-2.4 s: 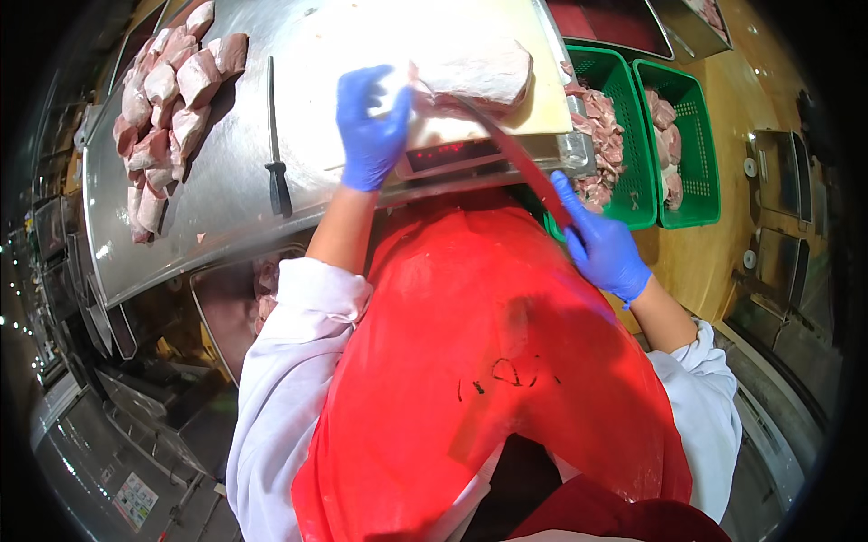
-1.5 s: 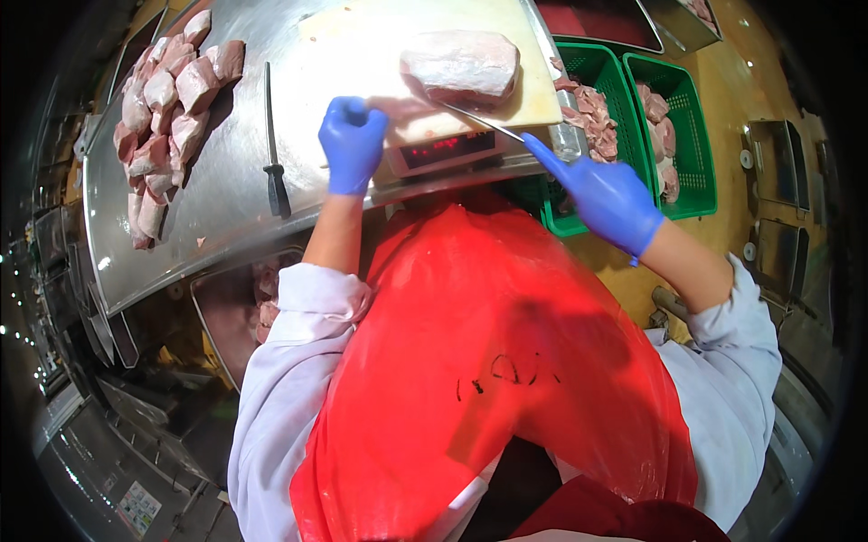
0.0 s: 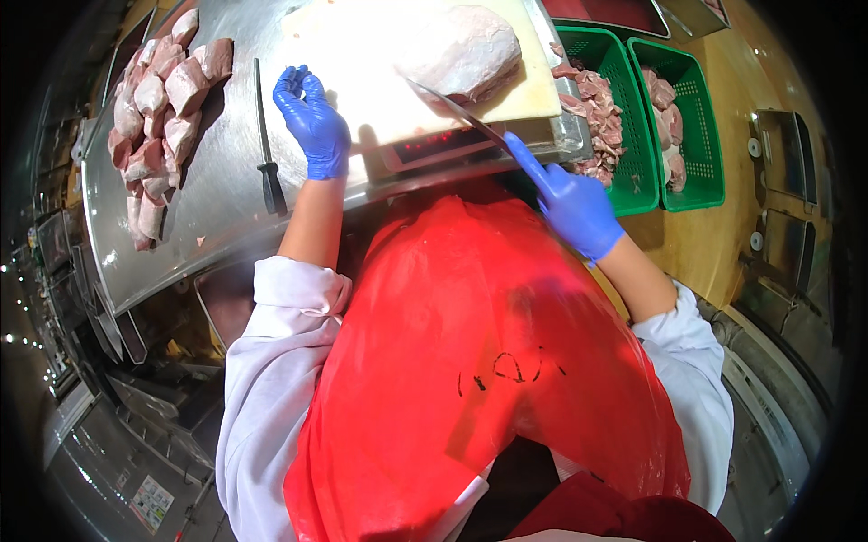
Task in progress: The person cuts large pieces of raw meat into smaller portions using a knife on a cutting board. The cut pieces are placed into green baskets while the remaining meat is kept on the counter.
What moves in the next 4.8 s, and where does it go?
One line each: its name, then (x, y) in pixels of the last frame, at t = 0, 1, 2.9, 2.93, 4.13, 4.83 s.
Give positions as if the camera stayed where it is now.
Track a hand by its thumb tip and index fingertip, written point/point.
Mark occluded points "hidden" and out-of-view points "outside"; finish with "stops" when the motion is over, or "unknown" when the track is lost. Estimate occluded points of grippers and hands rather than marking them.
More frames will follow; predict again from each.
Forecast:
large butcher knife: (481, 127) (556, 123) (462, 201) (477, 206) (562, 111) (436, 43)
large raw pork chunk: (464, 57) (466, 59) (454, 51) (454, 51) (374, 86) (383, 74)
left hand: (307, 79)/(297, 69) (413, 94)/(395, 90) outside/(332, 6) outside (331, 80)/(324, 41) (337, 49)/(360, 34)
right hand: (551, 186)/(510, 141) (553, 164)/(578, 109) (474, 290)/(481, 224) (479, 293)/(495, 231) (549, 168)/(582, 113) (424, 63)/(435, 37)

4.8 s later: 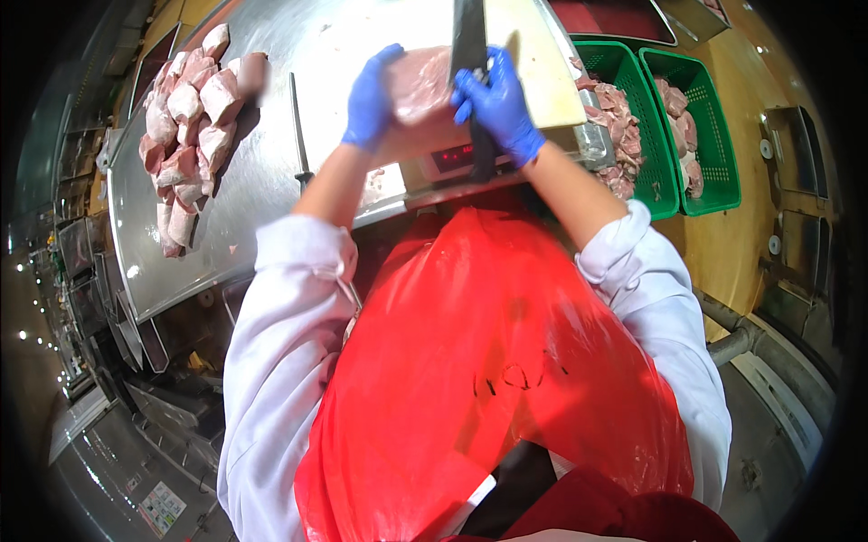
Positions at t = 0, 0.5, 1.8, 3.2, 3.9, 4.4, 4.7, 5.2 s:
large butcher knife: (469, 57) (467, 93) (442, 150) (410, 83) (616, 196) (652, 225) (676, 238) (565, 124)
large raw pork chunk: (423, 85) (450, 85) (449, 91) (448, 89) (448, 89) (428, 74) (516, 17) (716, 124)
thin pork trimming: hidden hidden (420, 134) (413, 127) (621, 76) hidden hidden hidden
left hand: (376, 62)/(396, 49) (319, 87)/(332, 68) (408, 110)/(408, 109) (401, 116)/(392, 117) outside (435, 79)/(436, 36) outside outside
right hand: (460, 75)/(468, 52) (476, 141)/(489, 76) (449, 206)/(465, 149) (432, 146)/(435, 87) (587, 229)/(634, 193) (629, 258)/(667, 235) (654, 260)/(688, 244) (592, 194)/(593, 153)

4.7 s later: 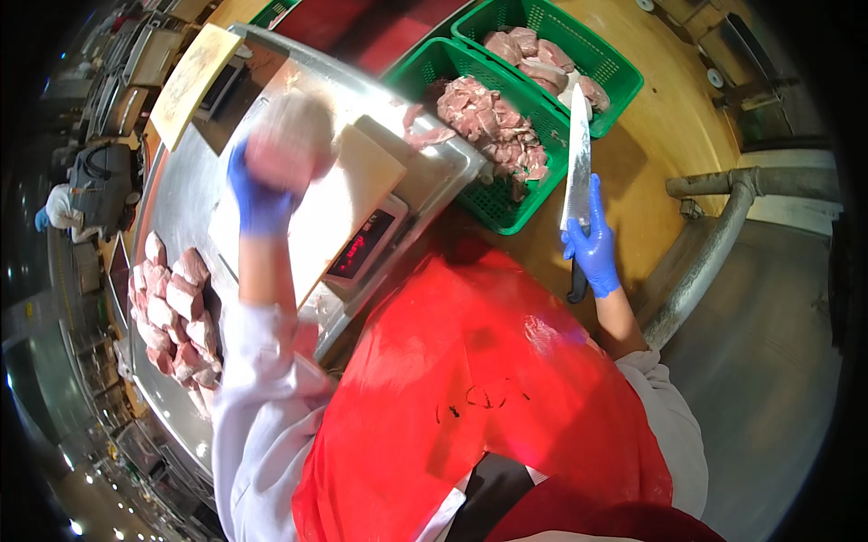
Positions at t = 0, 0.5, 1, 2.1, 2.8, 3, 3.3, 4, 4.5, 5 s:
large butcher knife: (579, 183) (420, 164) (440, 153) (476, 173) (534, 157) (538, 146) (530, 146) (469, 126) (521, 141) (456, 123)
large raw pork chunk: (292, 142) (533, 45) (533, 45) hidden hidden hidden hidden hidden hidden hidden
fat-covered raw pork chunk: (184, 297) (184, 297) (184, 297) (184, 287) (221, 228) (278, 198) (304, 198) (306, 179) (296, 188) (301, 193)
left hand: (249, 136)/(285, 108) (287, 36)/(305, 26) (176, 291)/(187, 269) (196, 279)/(190, 291) (227, 251)/(200, 216) (281, 227)/(254, 191) (301, 218)/(234, 186) (299, 181)/(259, 154) (294, 205)/(260, 183) (276, 227)/(271, 238)
right hand: (572, 221)/(595, 178) (485, 202)/(460, 167) (492, 182)/(464, 150) (488, 213)/(488, 162) (533, 196)/(549, 148) (539, 186)/(554, 139) (531, 183)/(536, 153) (475, 163)/(473, 133) (524, 178)/(527, 150) (463, 169)/(462, 132)

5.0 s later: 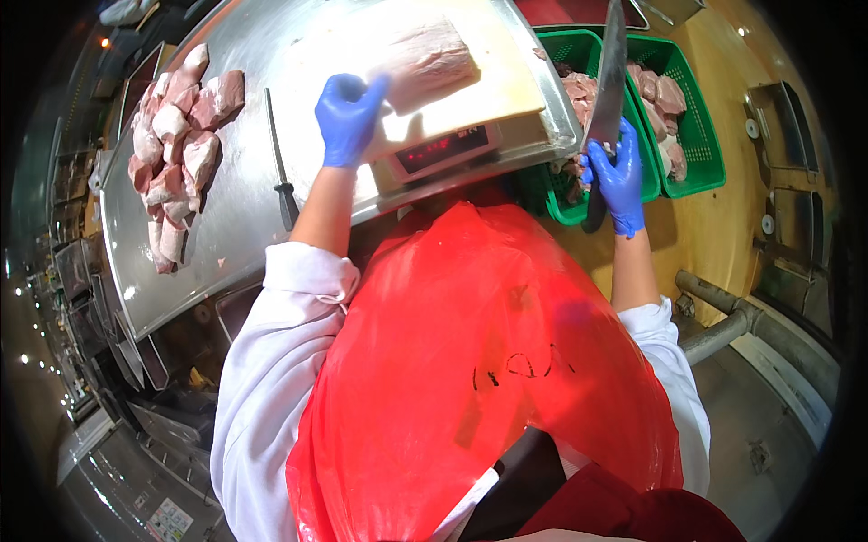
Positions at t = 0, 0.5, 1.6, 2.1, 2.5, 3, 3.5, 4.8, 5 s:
large butcher knife: (606, 106) (370, 58) (494, 119) (549, 139) (464, 48) (410, 104) (471, 119) (402, 114) (451, 151)
red pork slice: hidden hidden hidden hidden hidden hidden hidden (389, 92) (347, 92)
left hand: (380, 77)/(360, 86) (379, 88)/(376, 95) (322, 93)/(318, 97) outside (386, 62)/(394, 64) (329, 54)/(336, 53) (386, 88)/(380, 76) (369, 88)/(366, 79) (331, 78)/(330, 72)
right hand: (589, 143)/(604, 115) (419, 89)/(386, 42) (583, 156)/(525, 119) (543, 188)/(560, 130) (458, 84)/(475, 30) (430, 166)/(423, 115) (463, 179)/(483, 123) (429, 177)/(417, 119) (499, 234)/(464, 172)

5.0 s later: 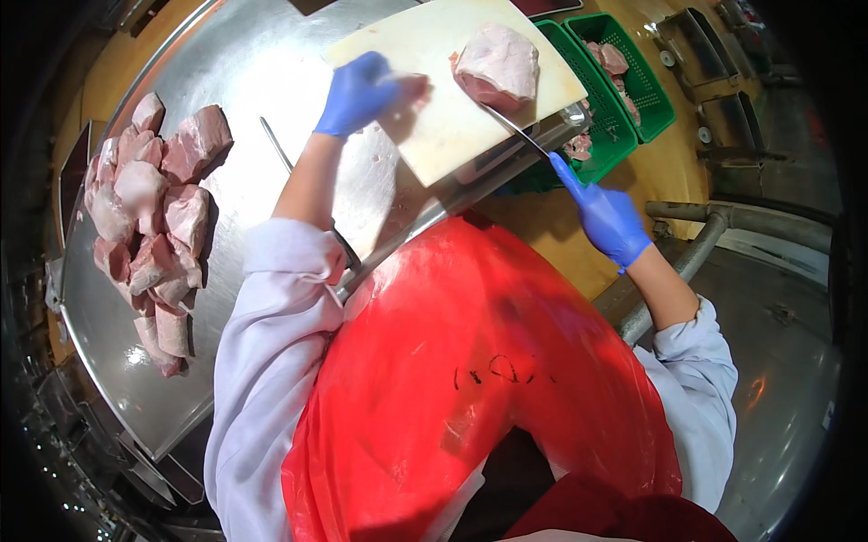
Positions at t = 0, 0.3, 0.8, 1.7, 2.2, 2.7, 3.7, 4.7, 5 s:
large butcher knife: (532, 141) (579, 160) (529, 92) (564, 102) (487, 95) (542, 130) (593, 152) (483, 21) (501, 92)
fat-covered raw pork chunk: (496, 68) (496, 68) (496, 68) (516, 66) (536, 71) stops
red pork slice: (408, 95) (466, 16) hidden hidden hidden hidden hidden hidden hidden
thin pork trimming: hidden hidden hidden hidden (473, 106) (456, 103) (548, 21) hidden hidden
left hand: (388, 81)/(383, 75) outside outside (475, 104)/(457, 108) (463, 106)/(456, 109) (437, 112)/(430, 115) (547, 23)/(528, 10) (470, 116)/(462, 108) (421, 96)/(412, 92)
right hand: (589, 203)/(556, 157) (590, 210)/(598, 168) (549, 140)/(558, 99) (584, 145)/(582, 105) (537, 143)/(516, 102) (585, 174)/(568, 131) (620, 195)/(617, 151) (505, 39)/outside (549, 139)/(526, 92)

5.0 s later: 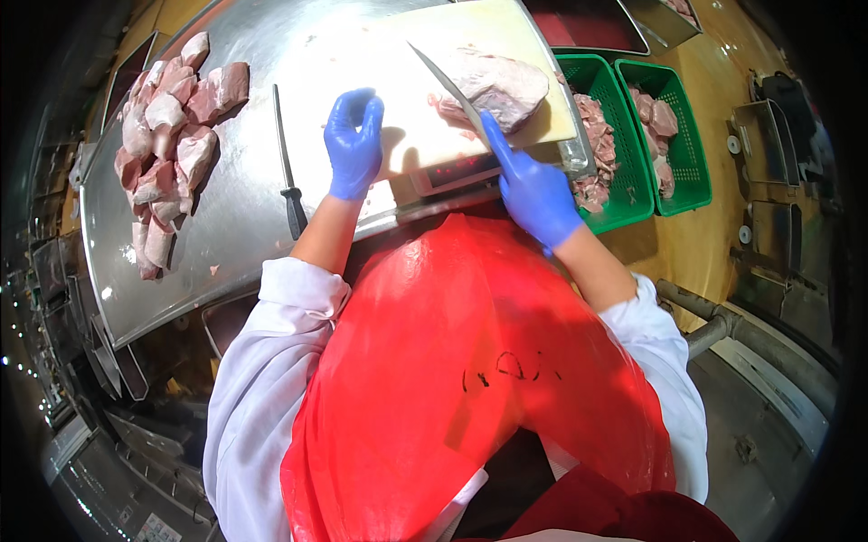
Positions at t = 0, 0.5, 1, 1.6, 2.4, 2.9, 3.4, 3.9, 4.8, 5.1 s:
large butcher knife: (468, 111) (553, 122) (497, 146) (445, 62) (588, 195) (570, 117) (562, 140) (590, 90) (479, 109) (558, 180)
fat-covered raw pork chunk: (495, 92) (489, 96) (501, 91) (501, 91) (501, 91) (501, 91) (501, 91) (489, 80) stops
small pork scrap: hidden hidden (455, 109) (459, 103) (456, 38) hidden hidden hidden hidden hidden
pink pork slice: hidden hidden hidden hidden hidden hidden hidden hidden (462, 119) (445, 120)
left hand: (379, 101)/(376, 95) (454, 101)/(440, 99) (413, 105)/(409, 103) (447, 117)/(443, 113) (447, 37)/(445, 29) (444, 83)/(438, 74) (427, 178)/(428, 169) (473, 109)/(475, 103) (447, 120)/(446, 117) (414, 118)/(407, 116)
right hand: (514, 173)/(492, 116) (557, 184)/(571, 132) (544, 206)/(518, 153) (486, 131)/(475, 76) (588, 253)/(609, 210) (565, 167)/(587, 126) (606, 163)/(585, 139) (592, 136)/(605, 91) (534, 160)/(498, 115) (601, 234)/(588, 183)

